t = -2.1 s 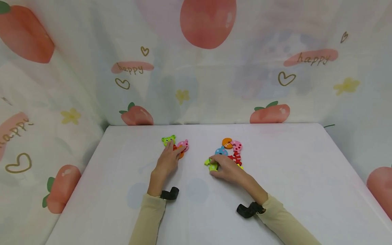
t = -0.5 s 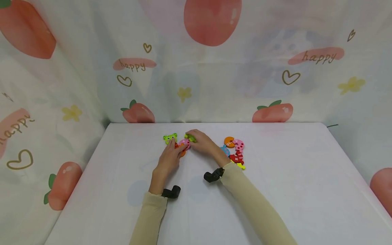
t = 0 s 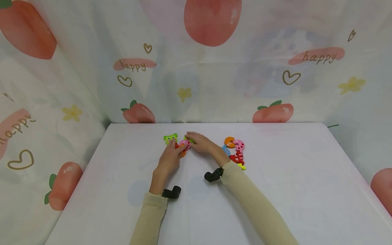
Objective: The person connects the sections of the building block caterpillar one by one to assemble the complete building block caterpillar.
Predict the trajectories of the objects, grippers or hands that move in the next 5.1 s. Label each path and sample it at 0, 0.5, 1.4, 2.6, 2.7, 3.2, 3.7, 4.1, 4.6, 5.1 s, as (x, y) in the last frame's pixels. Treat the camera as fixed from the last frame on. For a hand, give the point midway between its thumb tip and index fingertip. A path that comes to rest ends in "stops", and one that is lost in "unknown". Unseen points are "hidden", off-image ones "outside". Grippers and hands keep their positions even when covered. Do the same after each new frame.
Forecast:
blue caterpillar block: (226, 150) (226, 150) (226, 150) (226, 150) (226, 150) (226, 150) (226, 150) (223, 152) (218, 153) (218, 153)
right hand: (194, 139) (219, 141) (247, 149) (252, 147) (251, 147) (249, 148) (243, 151) (232, 154) (226, 157) (226, 157)

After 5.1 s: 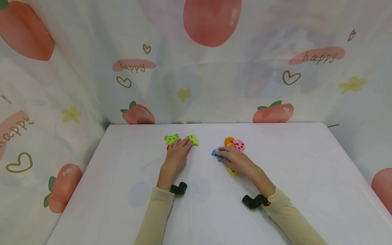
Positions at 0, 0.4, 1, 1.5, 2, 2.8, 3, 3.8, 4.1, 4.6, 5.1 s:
blue caterpillar block: (218, 154) (218, 154) (217, 155) (217, 156) (217, 156) (217, 157) (217, 156) (204, 146) (199, 144) stops
right hand: (226, 157) (226, 157) (224, 158) (224, 159) (223, 160) (223, 160) (223, 160) (210, 147) (205, 143) stops

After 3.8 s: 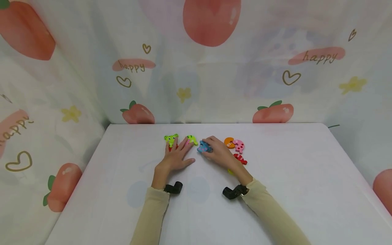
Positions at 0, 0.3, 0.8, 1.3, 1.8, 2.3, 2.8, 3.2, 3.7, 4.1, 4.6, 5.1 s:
right hand: (209, 147) (204, 143) (204, 144) (204, 145) (208, 145) (232, 152) (244, 163) (246, 165) (243, 166) (243, 165) (241, 168) (235, 177)

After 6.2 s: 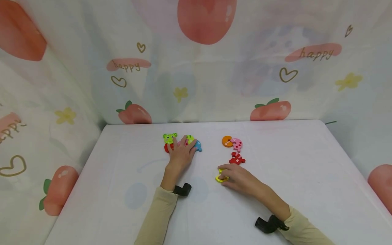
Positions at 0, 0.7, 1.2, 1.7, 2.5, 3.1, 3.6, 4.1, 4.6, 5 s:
yellow caterpillar block: (222, 176) (202, 151) stops
right hand: (228, 183) (207, 154) (206, 153) (206, 154) (214, 148) (215, 147) (228, 146) (242, 160) stops

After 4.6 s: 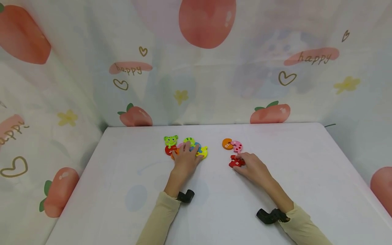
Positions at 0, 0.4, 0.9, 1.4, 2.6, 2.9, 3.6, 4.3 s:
red caterpillar block: (236, 162) (236, 162) (237, 163) (237, 163) (234, 163) (229, 164) (208, 147) (207, 147)
right hand: (241, 163) (240, 165) (241, 165) (241, 165) (238, 165) (231, 164) (212, 147) (216, 150)

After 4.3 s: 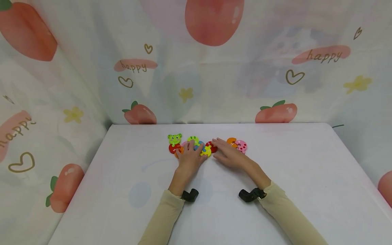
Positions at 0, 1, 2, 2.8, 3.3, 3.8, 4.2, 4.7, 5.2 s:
pink spotted caterpillar block: (241, 146) (242, 147) (226, 139) (219, 139) stops
right hand: (220, 149) (247, 147) (230, 141) (225, 140) (225, 140) (224, 140) (224, 141) (223, 142) (227, 137)

